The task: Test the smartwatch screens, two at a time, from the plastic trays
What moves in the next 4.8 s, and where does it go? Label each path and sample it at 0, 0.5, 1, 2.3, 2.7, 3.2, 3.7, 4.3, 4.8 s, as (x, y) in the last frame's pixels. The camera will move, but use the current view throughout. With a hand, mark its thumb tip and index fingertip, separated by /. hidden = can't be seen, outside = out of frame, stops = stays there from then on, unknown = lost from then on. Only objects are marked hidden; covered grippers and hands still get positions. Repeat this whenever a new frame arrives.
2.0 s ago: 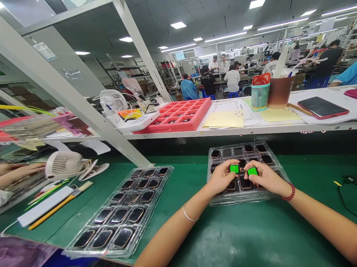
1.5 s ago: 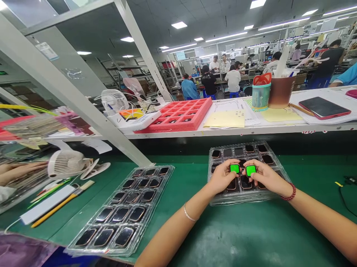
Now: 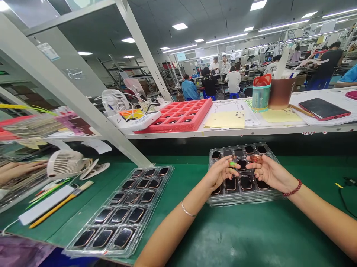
rose-gold square smartwatch: (233, 162) (230, 160) (236, 168) (237, 170) (236, 171) (236, 173) (237, 171) (239, 184) (238, 176)
rose-gold square smartwatch: (255, 159) (255, 159) (254, 170) (253, 172) stops
left hand: (230, 161)/(236, 158) (227, 157)/(235, 160) (239, 175)/(240, 162) (238, 177)/(242, 164) (239, 175)/(242, 165) (240, 172)/(242, 168) (239, 174)/(242, 165) (236, 202)/(249, 178) unknown
right hand: (259, 157)/(249, 159) (258, 157)/(249, 161) (249, 176)/(246, 168) (251, 177)/(245, 170) (251, 178)/(245, 171) (249, 176)/(244, 171) (250, 178)/(245, 173) (249, 179)/(245, 171) (256, 165)/(243, 165)

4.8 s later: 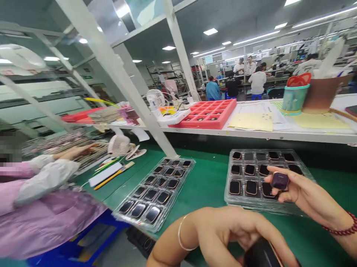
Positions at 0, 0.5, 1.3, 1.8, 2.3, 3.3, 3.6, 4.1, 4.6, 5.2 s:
rose-gold square smartwatch: (266, 181) (264, 174) (258, 176) (258, 178) (258, 180) (256, 171) (259, 172) stops
rose-gold square smartwatch: (279, 180) outside (281, 178) (289, 178) (299, 178) (280, 177) (275, 171) (272, 174) (269, 175) (269, 175)

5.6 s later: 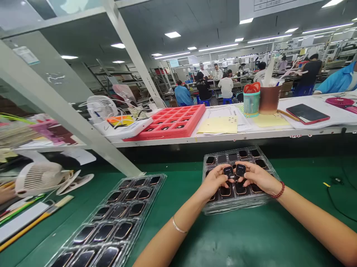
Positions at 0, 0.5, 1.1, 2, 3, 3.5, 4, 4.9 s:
rose-gold square smartwatch: (229, 172) (224, 175) (223, 167) (222, 156) stops
rose-gold square smartwatch: (240, 171) (241, 174) (232, 154) stops
rose-gold square smartwatch: (243, 154) (243, 154) (243, 154) (234, 171) (234, 170) (232, 172) (235, 173) (231, 172)
rose-gold square smartwatch: (255, 153) (255, 153) (253, 159) (251, 169) (247, 170) (249, 172) stops
left hand: (231, 176)/(231, 167) (228, 172)/(229, 167) (230, 153)/(231, 150) (239, 173)/(239, 167) (235, 171)/(236, 163) (234, 175)/(236, 164) (235, 171)/(236, 164) (233, 180)/(236, 165)
right hand: (242, 175)/(236, 164) (240, 172)/(235, 168) (246, 149)/(245, 150) (248, 166)/(243, 166) (249, 171)/(242, 164) (249, 175)/(242, 167) (249, 170)/(245, 171) (252, 180)/(243, 169)

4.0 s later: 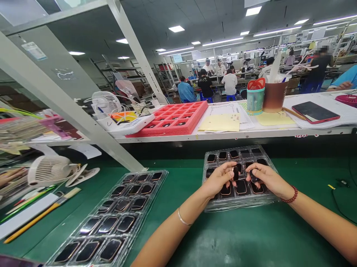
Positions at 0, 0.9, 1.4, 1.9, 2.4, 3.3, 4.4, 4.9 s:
left hand: (235, 172)/(237, 164) (234, 180)/(236, 165) (236, 172)/(236, 170) (233, 177)/(237, 166) (234, 170)/(238, 170) (235, 179)/(238, 166) (236, 176)/(239, 173) (235, 177)/(239, 173)
right hand: (250, 171)/(246, 172) (253, 181)/(244, 169) (252, 177)/(244, 170) (252, 180)/(242, 169) (250, 172)/(244, 174) (251, 181)/(243, 170) (250, 178)/(243, 174) (250, 178)/(243, 174)

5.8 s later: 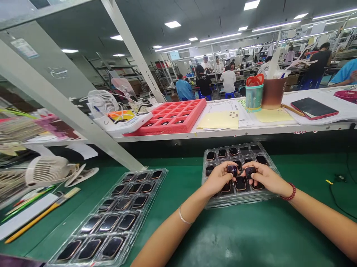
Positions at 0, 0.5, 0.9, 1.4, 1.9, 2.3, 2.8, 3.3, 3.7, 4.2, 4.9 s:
left hand: (236, 175)/(238, 166) (239, 174)/(239, 166) (235, 174)/(237, 165) (233, 171)/(237, 163) (237, 179)/(239, 167) (233, 165)/(238, 169) (236, 172)/(238, 165) (236, 178)/(238, 164) (236, 177)/(239, 166) stops

